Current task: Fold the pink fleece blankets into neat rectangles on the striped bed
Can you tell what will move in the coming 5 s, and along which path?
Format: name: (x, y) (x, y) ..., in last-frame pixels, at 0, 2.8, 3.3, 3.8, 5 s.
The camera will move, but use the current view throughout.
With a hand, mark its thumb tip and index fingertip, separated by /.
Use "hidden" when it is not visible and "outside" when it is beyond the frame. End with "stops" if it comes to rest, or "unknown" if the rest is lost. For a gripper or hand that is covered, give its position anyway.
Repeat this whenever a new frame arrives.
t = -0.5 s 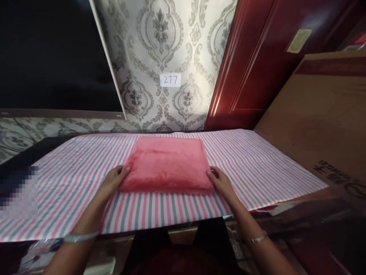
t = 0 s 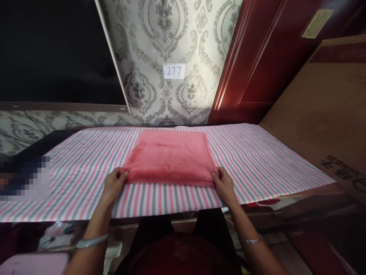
pink fleece blanket: (173, 156) (170, 168) stops
left hand: (129, 171)/(125, 176) (145, 138)/(143, 141) (138, 137)/(138, 141) (143, 138)/(138, 138) (155, 143)/(153, 138)
right hand: (212, 172)/(213, 172) (196, 134)/(197, 139) (198, 138)/(200, 140) unknown

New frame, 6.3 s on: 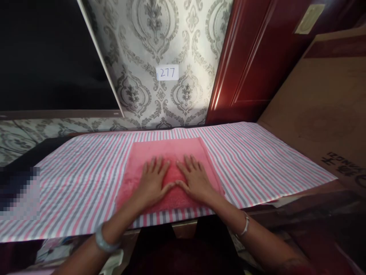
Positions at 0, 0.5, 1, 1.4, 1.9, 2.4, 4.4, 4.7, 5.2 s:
pink fleece blanket: (169, 171) (169, 171) (169, 171) (169, 171) (169, 171) (169, 171) (169, 171) (169, 171) (164, 165)
left hand: (170, 177)/(166, 159) (163, 188)/(161, 170) (144, 187)/(143, 171) (144, 187)/(143, 171) (143, 187)/(142, 172) (143, 188)/(142, 173) (140, 154)/(132, 150) (141, 154)/(131, 152) unknown
right hand: (177, 176)/(179, 159) (184, 184)/(184, 168) (195, 183)/(195, 168) (195, 183)/(195, 168) (195, 183)/(195, 168) (196, 183)/(195, 169) (192, 146)/(199, 143) (191, 146)/(199, 142) unknown

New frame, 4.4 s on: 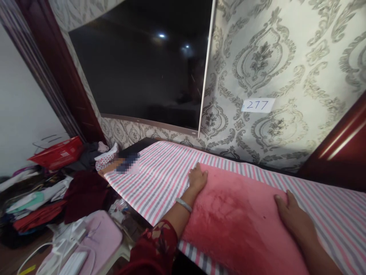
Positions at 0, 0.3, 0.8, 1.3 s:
pink fleece blanket: (239, 218) (239, 218) (250, 210) (277, 192)

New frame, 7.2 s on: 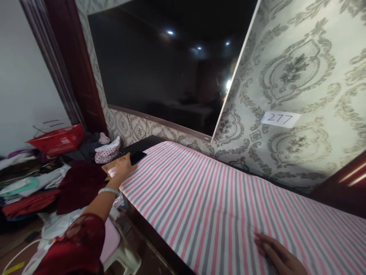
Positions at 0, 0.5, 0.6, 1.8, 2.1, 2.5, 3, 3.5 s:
black smartphone: (135, 159) (190, 170) (215, 180) (271, 209) (249, 192) (245, 186) stops
left hand: (135, 165)/(128, 154) (189, 177)/(180, 166) (212, 188)/(201, 175) (260, 194)/(280, 216) (241, 183)/(258, 197) (232, 180)/(248, 188) stops
right hand: (261, 243)/(256, 235) (246, 209)/(235, 203) (251, 199)/(237, 192) (300, 196)/(271, 184) (282, 195)/(269, 191) (261, 200)/(261, 185) (259, 200)/(259, 186) (258, 200)/(257, 187)

